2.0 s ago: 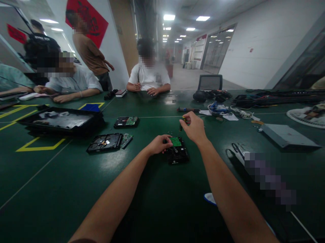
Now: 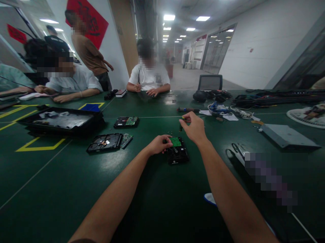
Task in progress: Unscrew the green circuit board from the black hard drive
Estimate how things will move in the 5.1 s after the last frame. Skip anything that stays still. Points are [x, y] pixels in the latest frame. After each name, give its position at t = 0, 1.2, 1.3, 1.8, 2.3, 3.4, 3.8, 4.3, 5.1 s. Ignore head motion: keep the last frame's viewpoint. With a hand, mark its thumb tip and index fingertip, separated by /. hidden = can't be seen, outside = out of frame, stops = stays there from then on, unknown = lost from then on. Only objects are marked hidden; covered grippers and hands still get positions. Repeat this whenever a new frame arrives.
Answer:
yellow and black screwdriver: [181, 126] [183, 126] [183, 126] [187, 122] [190, 126] hidden hidden hidden hidden
right hand: [182, 120]/[182, 118] [178, 125]/[180, 124] [178, 125]/[179, 124] [178, 119]/[182, 124] [184, 124]/[187, 131] [179, 125]/[178, 125] [171, 130]/[172, 130] stops

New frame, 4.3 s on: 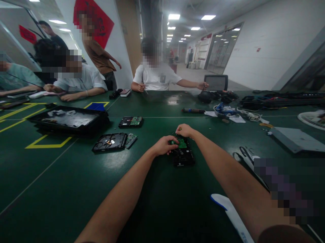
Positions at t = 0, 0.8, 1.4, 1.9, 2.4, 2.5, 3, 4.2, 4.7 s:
right hand: [176, 133]/[177, 133] [175, 132]/[177, 132] [177, 132]/[178, 133] [184, 131]/[185, 132] [187, 146]/[186, 144] [187, 146]/[186, 145] [187, 146]/[187, 145] [186, 139]/[186, 138] [185, 137]/[185, 137]

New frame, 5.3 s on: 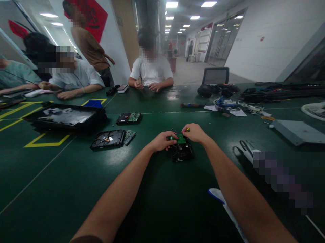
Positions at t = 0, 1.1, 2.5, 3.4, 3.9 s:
yellow and black screwdriver: [187, 130] [185, 131] [187, 118] [184, 119] [183, 118]
right hand: [184, 133]/[183, 133] [180, 135]/[180, 135] [183, 118]/[183, 113] [180, 120]/[181, 115] [182, 119]/[181, 112]

